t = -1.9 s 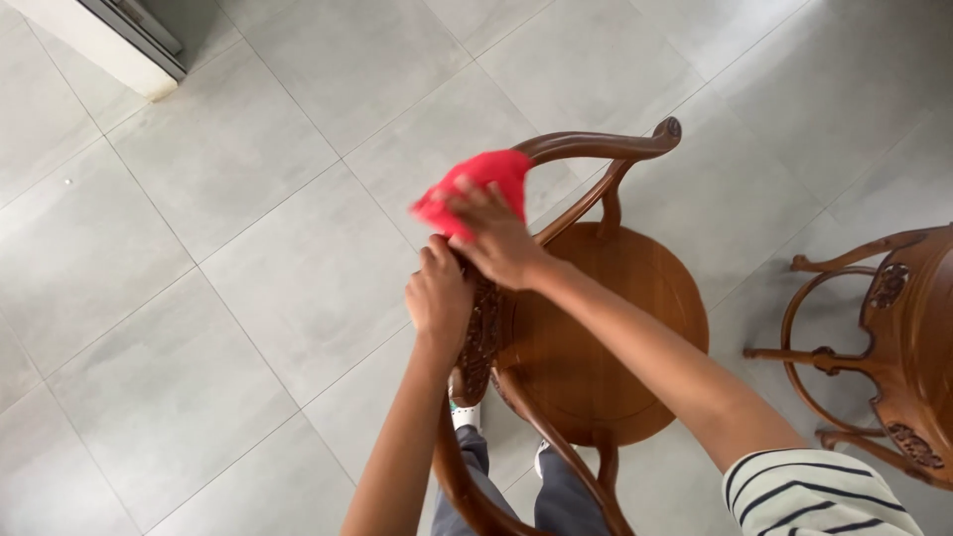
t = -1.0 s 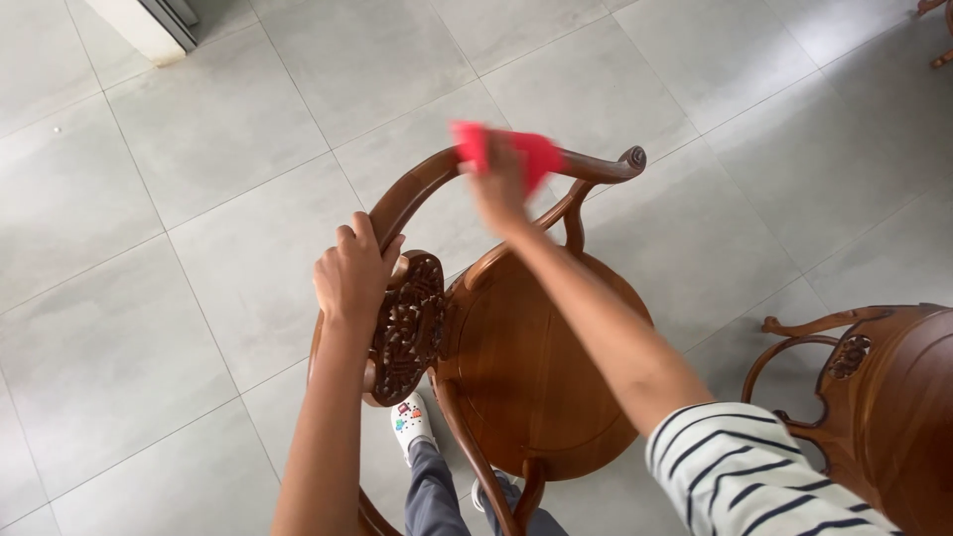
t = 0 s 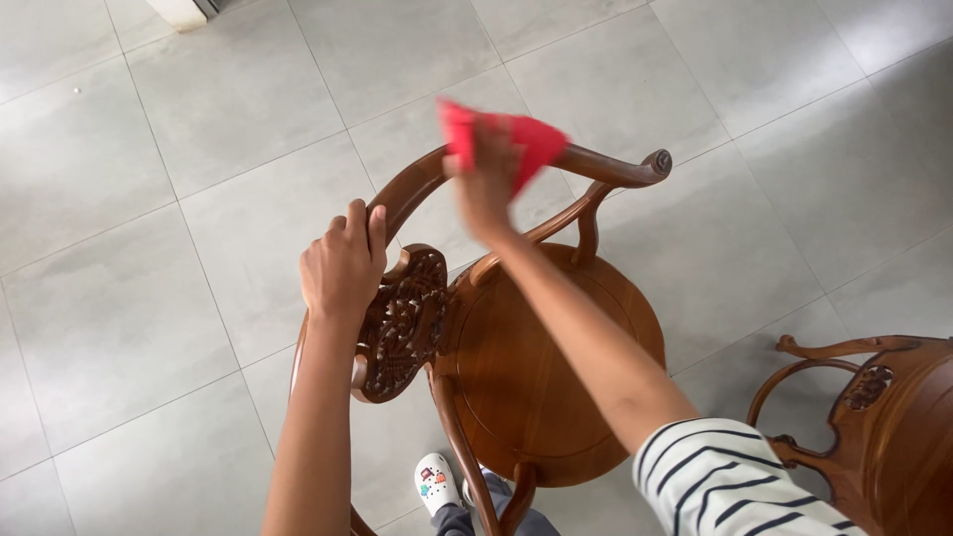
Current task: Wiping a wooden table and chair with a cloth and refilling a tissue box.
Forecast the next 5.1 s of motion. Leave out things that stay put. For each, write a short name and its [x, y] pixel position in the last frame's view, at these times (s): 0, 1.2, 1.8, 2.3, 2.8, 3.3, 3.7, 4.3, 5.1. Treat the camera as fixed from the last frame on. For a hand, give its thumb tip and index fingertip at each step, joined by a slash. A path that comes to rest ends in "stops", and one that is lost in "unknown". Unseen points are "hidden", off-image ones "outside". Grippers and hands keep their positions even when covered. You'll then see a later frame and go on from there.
red cloth: [500, 144] [407, 149] [610, 148] [308, 302] [305, 337] [284, 380] [333, 491] outside [485, 528]
left hand: [381, 209]/[359, 222] [358, 212]/[350, 233] [352, 213]/[349, 242] [182, 304]/[215, 279] [253, 381]/[288, 343] [287, 412]/[324, 382] [269, 427]/[317, 392] [365, 424]/[292, 392] [340, 437]/[278, 418]
right hand: [450, 155]/[461, 110] [379, 174]/[380, 122] [580, 139]/[598, 127] [309, 360]/[289, 321] [295, 416]/[272, 344] [275, 450]/[269, 389] outside/[317, 518] outside outside/[492, 517]

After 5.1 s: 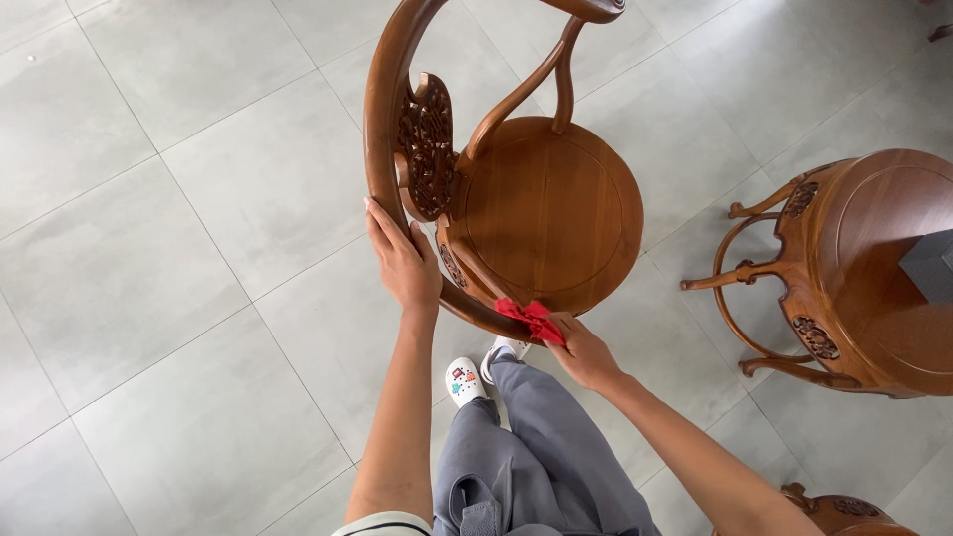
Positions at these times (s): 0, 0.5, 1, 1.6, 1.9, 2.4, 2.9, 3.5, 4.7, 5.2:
red cloth: [533, 319] [461, 288] [532, 304] [586, 322] [495, 293] [578, 338] [429, 269] [413, 273] [438, 306] [381, 241]
left hand: [412, 224]/[366, 198] [411, 225]/[365, 199] [406, 221]/[367, 198] [405, 224]/[371, 198] [403, 224]/[369, 201] [402, 228]/[370, 203] [385, 222]/[375, 201] [356, 158]/[363, 161] [369, 153]/[372, 132] [333, 137]/[336, 118]
right hand: [543, 337]/[537, 313] [461, 314]/[457, 293] [508, 325]/[508, 312] [576, 341]/[576, 335] [475, 322]/[472, 308] [574, 366]/[567, 337] [425, 317]/[420, 267] [418, 317]/[393, 273] [440, 333]/[414, 312] [382, 272]/[362, 218]

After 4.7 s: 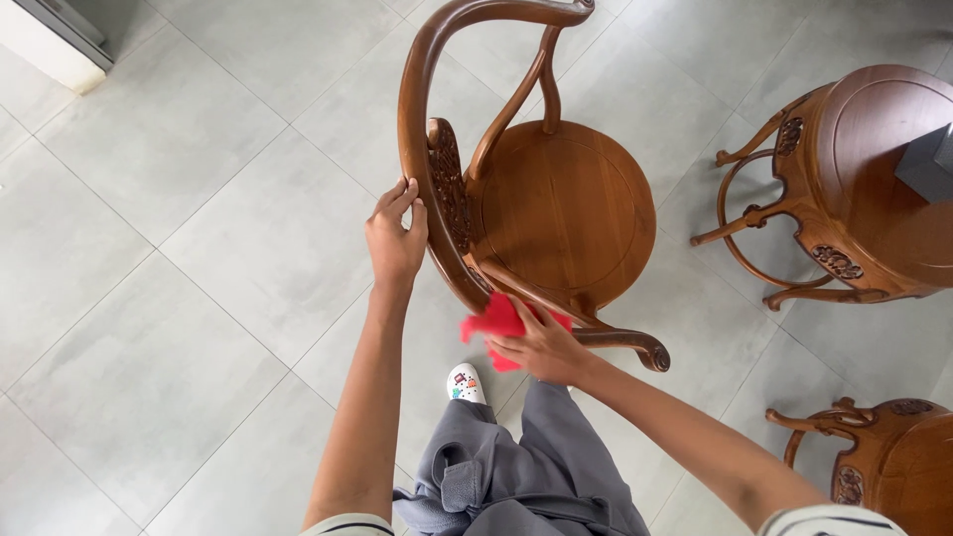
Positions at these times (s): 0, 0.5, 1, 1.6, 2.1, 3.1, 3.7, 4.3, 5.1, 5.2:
red cloth: [506, 326] [446, 280] [489, 325] [533, 249] [471, 232] [447, 127] [451, 108] [451, 135] [470, 197] [485, 209]
left hand: [416, 199]/[413, 178] [381, 193]/[372, 173] [406, 195]/[401, 174] [392, 146]/[383, 136] [415, 129]/[416, 133] [415, 128]/[422, 144] [416, 127]/[413, 140] stops
right hand: [514, 351]/[486, 338] [450, 309]/[427, 263] [491, 345]/[458, 320] [547, 216]/[531, 223] [459, 222]/[452, 218] [439, 134]/[407, 157] [446, 112]/[414, 145] [441, 150]/[425, 164] [461, 203]/[459, 203] [478, 203]/[466, 204]

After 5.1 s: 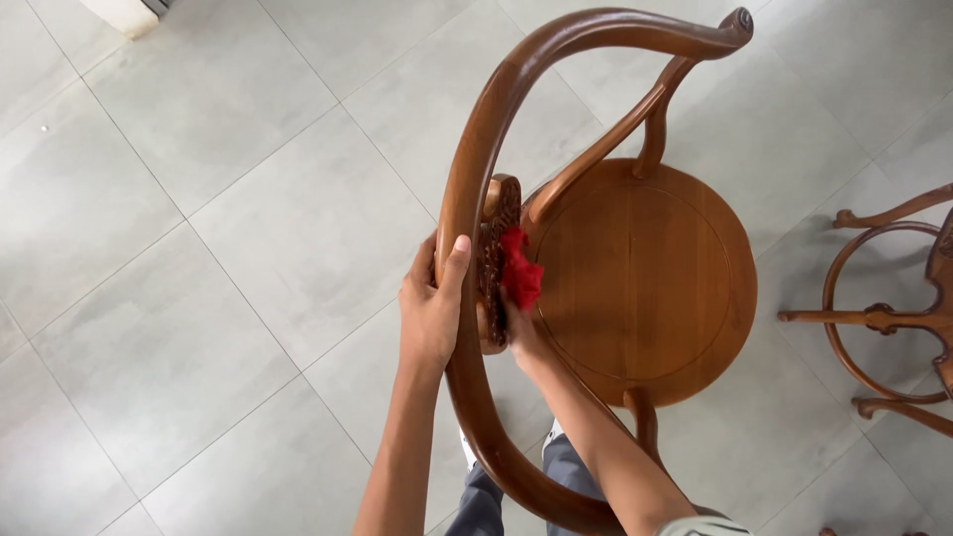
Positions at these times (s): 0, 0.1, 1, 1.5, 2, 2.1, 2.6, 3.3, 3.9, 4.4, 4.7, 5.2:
red cloth: [518, 268] [534, 282] [472, 419] [704, 513] [656, 508] [710, 496] [572, 490] [686, 503] [691, 528] [491, 455] [449, 316] [455, 285]
left hand: [461, 238]/[451, 230] [463, 237]/[454, 231] [432, 343]/[477, 318] [513, 421]/[442, 372] [539, 444]/[520, 399] [540, 440]/[514, 393] [535, 428]/[510, 383] [539, 430]/[511, 383] [536, 459]/[526, 416] [426, 415]/[431, 378] [377, 367]/[359, 330] [484, 312]/[441, 266]
right hand: [505, 279]/[502, 267] [526, 277]/[511, 267] [484, 476]/[460, 415] [673, 515]/[700, 479] [613, 518]/[645, 475] [664, 496]/[697, 457] [509, 510]/[542, 451] [623, 497]/[667, 456] [639, 525]/[677, 486] [480, 493]/[468, 441] [397, 366]/[405, 310] [427, 369]/[474, 319]

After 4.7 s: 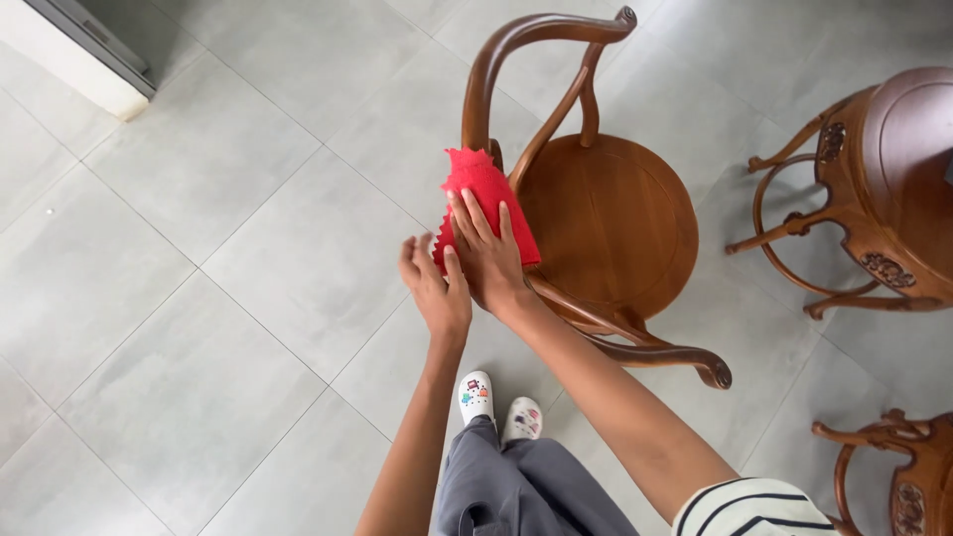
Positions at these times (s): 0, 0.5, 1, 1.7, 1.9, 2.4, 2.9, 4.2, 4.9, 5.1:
red cloth: [482, 211] [483, 190] [490, 149] [500, 155] [510, 156] [497, 211] [495, 197] [513, 186] [540, 228] [535, 256]
left hand: [442, 247]/[423, 231] [506, 201]/[464, 197] [485, 141]/[515, 149] [509, 203]/[523, 182] [518, 202]/[530, 184] [499, 216]/[516, 191] [511, 203]/[526, 189] [511, 191]/[526, 176] [550, 254]/[548, 234] [557, 279]/[564, 264]
right hand: [451, 258]/[452, 212] [472, 258]/[503, 192] [473, 226]/[508, 119] [451, 228]/[460, 202] [467, 253]/[463, 240] [479, 237]/[480, 223] [479, 248]/[478, 235] [525, 283]/[529, 264] [529, 293]/[544, 285] [526, 286]/[552, 263]

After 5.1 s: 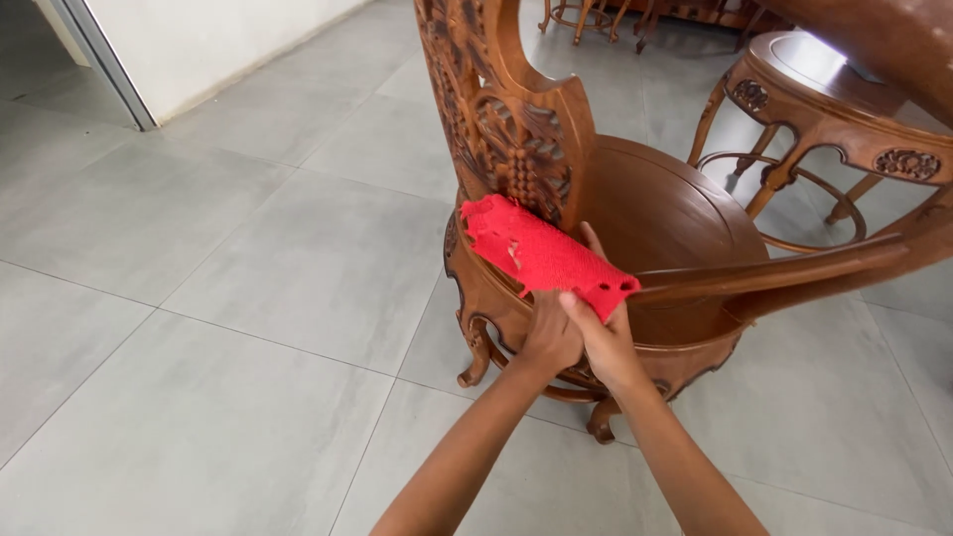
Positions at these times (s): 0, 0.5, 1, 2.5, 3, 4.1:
red cloth: [542, 256] [776, 247] [626, 347] [547, 309] [885, 286] [438, 287]
left hand: [596, 297]/[592, 271] [560, 288]/[551, 254] [548, 316]/[544, 275] [474, 341]/[474, 290] [572, 333]/[575, 278] [450, 352]/[433, 310]
right hand: [563, 292]/[588, 232] [723, 288]/[744, 227] [625, 372]/[620, 333] [563, 351]/[563, 325] [791, 276]/[816, 255] [451, 332]/[441, 282]

